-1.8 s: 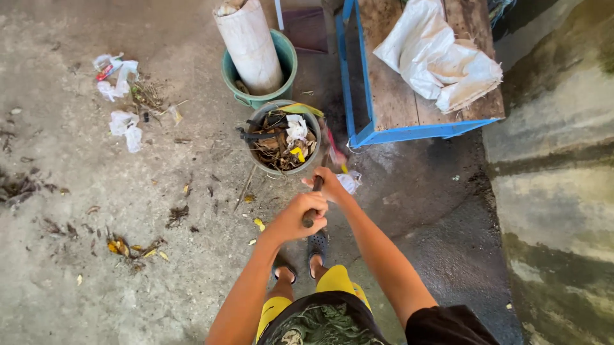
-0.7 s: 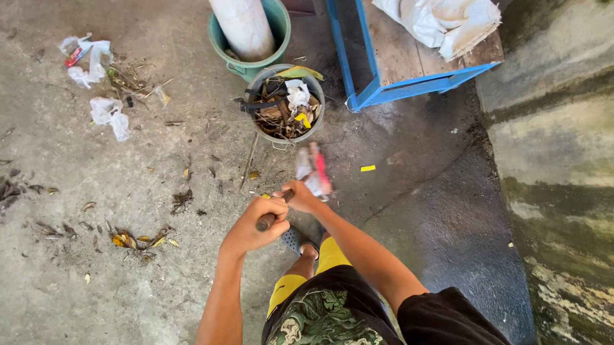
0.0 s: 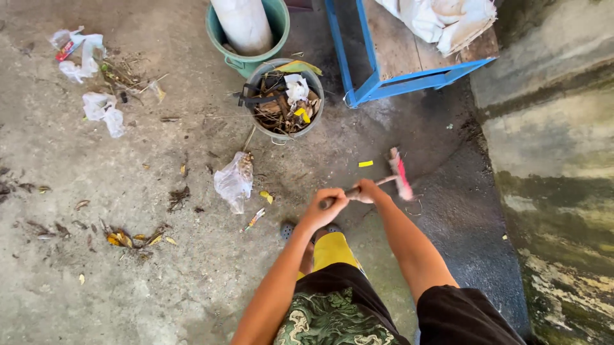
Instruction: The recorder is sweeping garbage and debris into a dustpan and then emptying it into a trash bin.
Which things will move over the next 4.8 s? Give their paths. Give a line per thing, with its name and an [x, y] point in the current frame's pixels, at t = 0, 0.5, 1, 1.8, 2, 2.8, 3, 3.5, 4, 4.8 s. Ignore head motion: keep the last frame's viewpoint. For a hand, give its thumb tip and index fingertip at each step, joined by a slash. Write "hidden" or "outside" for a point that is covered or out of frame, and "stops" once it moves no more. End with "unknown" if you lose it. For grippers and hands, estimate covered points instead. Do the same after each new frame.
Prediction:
pink broom with wooden handle: [366, 188] [270, 186] [340, 105] [342, 64] [345, 79] [243, 209] [211, 216] [184, 194] [75, 140] [81, 164]
translucent plastic bag with scraps: [234, 180] [234, 180] [234, 180] [234, 180] [234, 180] [234, 180] [234, 180] [234, 180] [168, 139] [176, 140]
small yellow rectangular piece: [366, 164] [366, 164] [366, 164] [366, 164] [366, 164] [240, 190] [202, 197] [160, 183] [19, 119] [194, 154]
left hand: [342, 199]/[340, 203] [281, 217]/[260, 219] [352, 135]/[341, 134] [362, 54]/[355, 57] [369, 66]/[359, 75] [228, 231]/[214, 241] [194, 239]/[183, 254] [124, 189]/[130, 202] outside outside
right hand: [346, 196]/[349, 193] [256, 199]/[257, 198] [315, 124]/[329, 123] [323, 95]/[331, 90] [331, 107]/[334, 102] [240, 217]/[249, 212] [215, 224]/[221, 220] [190, 197]/[192, 199] [105, 150]/[109, 149] [101, 167]/[109, 163]

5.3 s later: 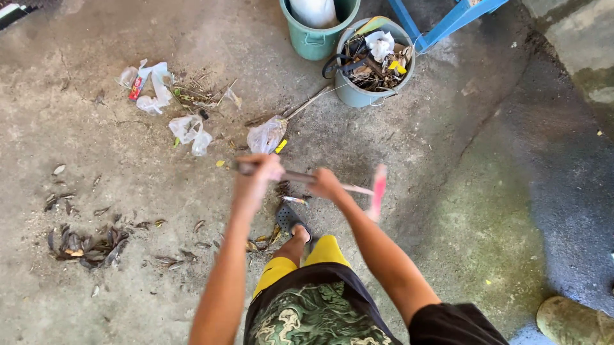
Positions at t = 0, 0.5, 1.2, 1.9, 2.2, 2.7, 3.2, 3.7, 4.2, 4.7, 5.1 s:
pink broom with wooden handle: [323, 181] [274, 210] [252, 254] [231, 301] [180, 288] [185, 342] [156, 282] [107, 283] [75, 313] [77, 311] [105, 284]
clump of yellow and brown leaves: [261, 241] [261, 241] [261, 241] [261, 241] [156, 320] [206, 156] stops
left hand: [278, 160]/[278, 171] [258, 213]/[255, 227] [207, 270]/[208, 279] [193, 299]/[185, 309] [146, 312]/[137, 323] outside [95, 328]/[88, 335] [21, 316]/[13, 317] outside outside [19, 296]/[12, 303]
right hand: [311, 184]/[311, 182] [263, 203]/[261, 204] [252, 241]/[252, 242] [240, 277]/[247, 283] [188, 259]/[191, 253] [200, 297]/[208, 299] [175, 252]/[180, 252] [146, 250]/[149, 245] [112, 275]/[115, 270] [124, 274]/[129, 269] [137, 254]/[142, 255]

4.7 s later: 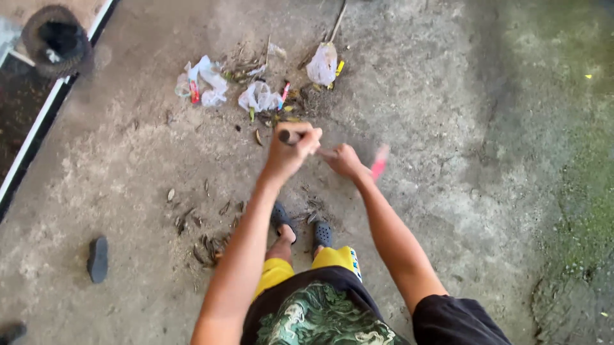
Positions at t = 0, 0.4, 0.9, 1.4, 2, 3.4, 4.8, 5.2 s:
pink broom with wooden handle: [338, 156] [324, 159] [282, 153] [310, 236] [233, 210] outside outside outside
left hand: [324, 141]/[319, 155] [304, 138]/[300, 151] [269, 129]/[263, 147] [291, 212]/[283, 222] [229, 226]/[212, 240] outside outside outside
right hand: [325, 159]/[325, 156] [312, 160]/[315, 161] [270, 152]/[273, 149] [303, 225]/[309, 227] [226, 184]/[228, 179] outside [166, 336]/[168, 327] outside

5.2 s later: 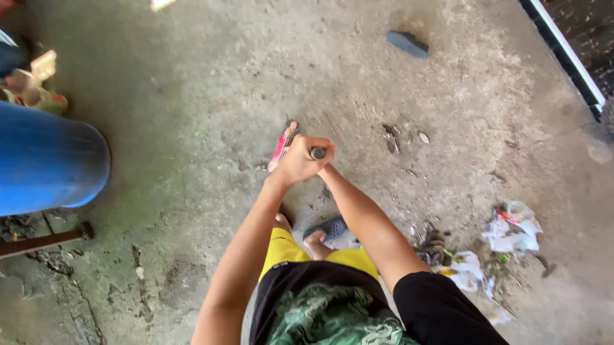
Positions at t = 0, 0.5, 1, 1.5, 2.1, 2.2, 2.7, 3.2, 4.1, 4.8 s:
pink broom with wooden handle: [300, 150] [391, 210] [280, 172] [274, 225] [375, 273] [375, 252] [390, 50] [447, 56] [504, 104] [528, 52]
pile of dark dry leaves: [432, 249] [428, 251] [424, 271] [424, 271] [425, 289] [448, 271] stops
left hand: [331, 153]/[326, 155] [358, 182]/[353, 193] [305, 186]/[293, 194] [289, 252]/[271, 254] [361, 274]/[353, 279] [370, 252]/[360, 258] [428, 58]/[414, 59] [506, 28]/[487, 26] [526, 43]/[509, 52] [601, 25]/[579, 26]
right hand: [294, 154]/[301, 154] [372, 203]/[376, 207] [281, 173]/[278, 169] [284, 214]/[284, 204] [362, 250]/[373, 259] [363, 229]/[371, 234] [362, 71]/[366, 70] [424, 83]/[422, 91] [466, 128]/[461, 127] [476, 78]/[478, 76]

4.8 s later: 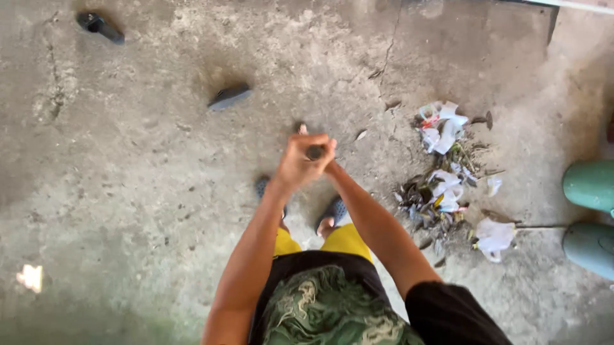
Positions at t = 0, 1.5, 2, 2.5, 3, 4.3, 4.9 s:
pink broom with wooden handle: [309, 150] [419, 80] [479, 25] outside [529, 23] outside outside
long white plastic bag: [443, 128] [443, 128] [443, 128] [443, 128] [584, 42] [511, 147] [511, 147]
left hand: [331, 147]/[318, 158] [463, 50]/[444, 54] outside outside outside outside outside
right hand: [299, 165]/[299, 161] [393, 96]/[391, 94] [435, 51]/[435, 51] [425, 14]/[424, 16] [480, 52]/[481, 54] [579, 24]/[577, 25] outside

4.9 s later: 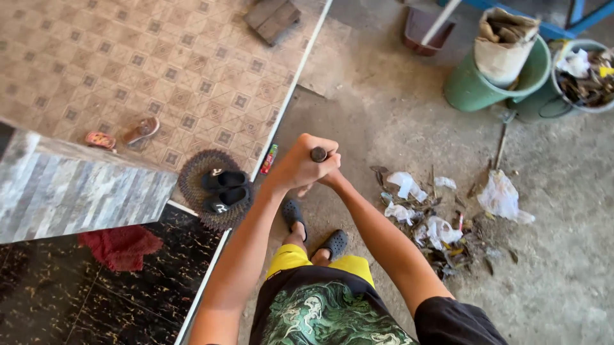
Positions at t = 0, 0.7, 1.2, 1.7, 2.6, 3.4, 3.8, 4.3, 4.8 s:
pink broom with wooden handle: [315, 167] [269, 147] [268, 122] [322, 142] [319, 36] [437, 63] outside outside [499, 99]
long white plastic bag: [406, 186] [406, 186] [406, 186] [406, 186] [406, 186] [460, 154] [478, 144] [478, 144] [529, 151]
crumpled white plastic bag: [439, 232] [439, 232] [439, 232] [439, 232] [439, 232] [439, 232] [439, 232] [439, 232] [568, 109]
red and blue snack wrapper: [269, 159] [269, 159] [269, 159] [269, 159] [269, 159] [418, 138] [436, 131] [436, 131] [475, 126]
left hand: [336, 159]/[322, 163] [273, 135]/[260, 137] [277, 114]/[269, 119] [312, 124]/[300, 129] [344, 4]/[333, 11] [441, 12]/[429, 17] outside outside [520, 56]/[507, 54]
right hand: [302, 165]/[303, 166] [269, 150]/[266, 143] [260, 131]/[259, 128] [311, 149]/[317, 149] [304, 56]/[302, 56] [415, 86]/[417, 89] outside [420, 19]/[419, 23] [465, 111]/[466, 115]

